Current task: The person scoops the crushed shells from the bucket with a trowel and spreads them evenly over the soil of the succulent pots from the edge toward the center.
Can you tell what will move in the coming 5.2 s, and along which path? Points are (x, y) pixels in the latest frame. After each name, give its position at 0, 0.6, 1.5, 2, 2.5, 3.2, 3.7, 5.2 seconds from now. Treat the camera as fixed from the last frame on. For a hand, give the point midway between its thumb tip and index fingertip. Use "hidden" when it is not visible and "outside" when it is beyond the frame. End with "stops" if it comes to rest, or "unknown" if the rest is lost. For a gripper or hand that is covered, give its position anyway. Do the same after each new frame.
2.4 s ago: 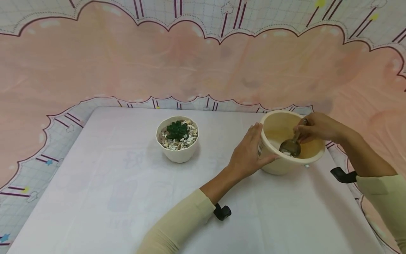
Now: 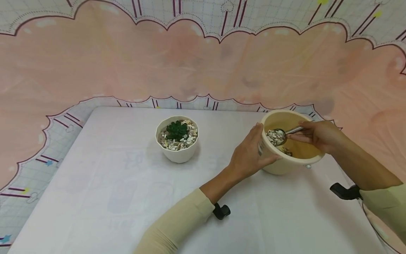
metal trowel scoop: (278, 137) (284, 131) (297, 125) (305, 123) (300, 119) (245, 106) (216, 116) (211, 118)
left hand: (266, 140) (266, 140) (264, 140) (253, 140) (218, 135) (175, 133) (173, 134) (172, 133)
right hand: (290, 124) (301, 122) (319, 122) (327, 123) (322, 119) (268, 101) (234, 106) (229, 105)

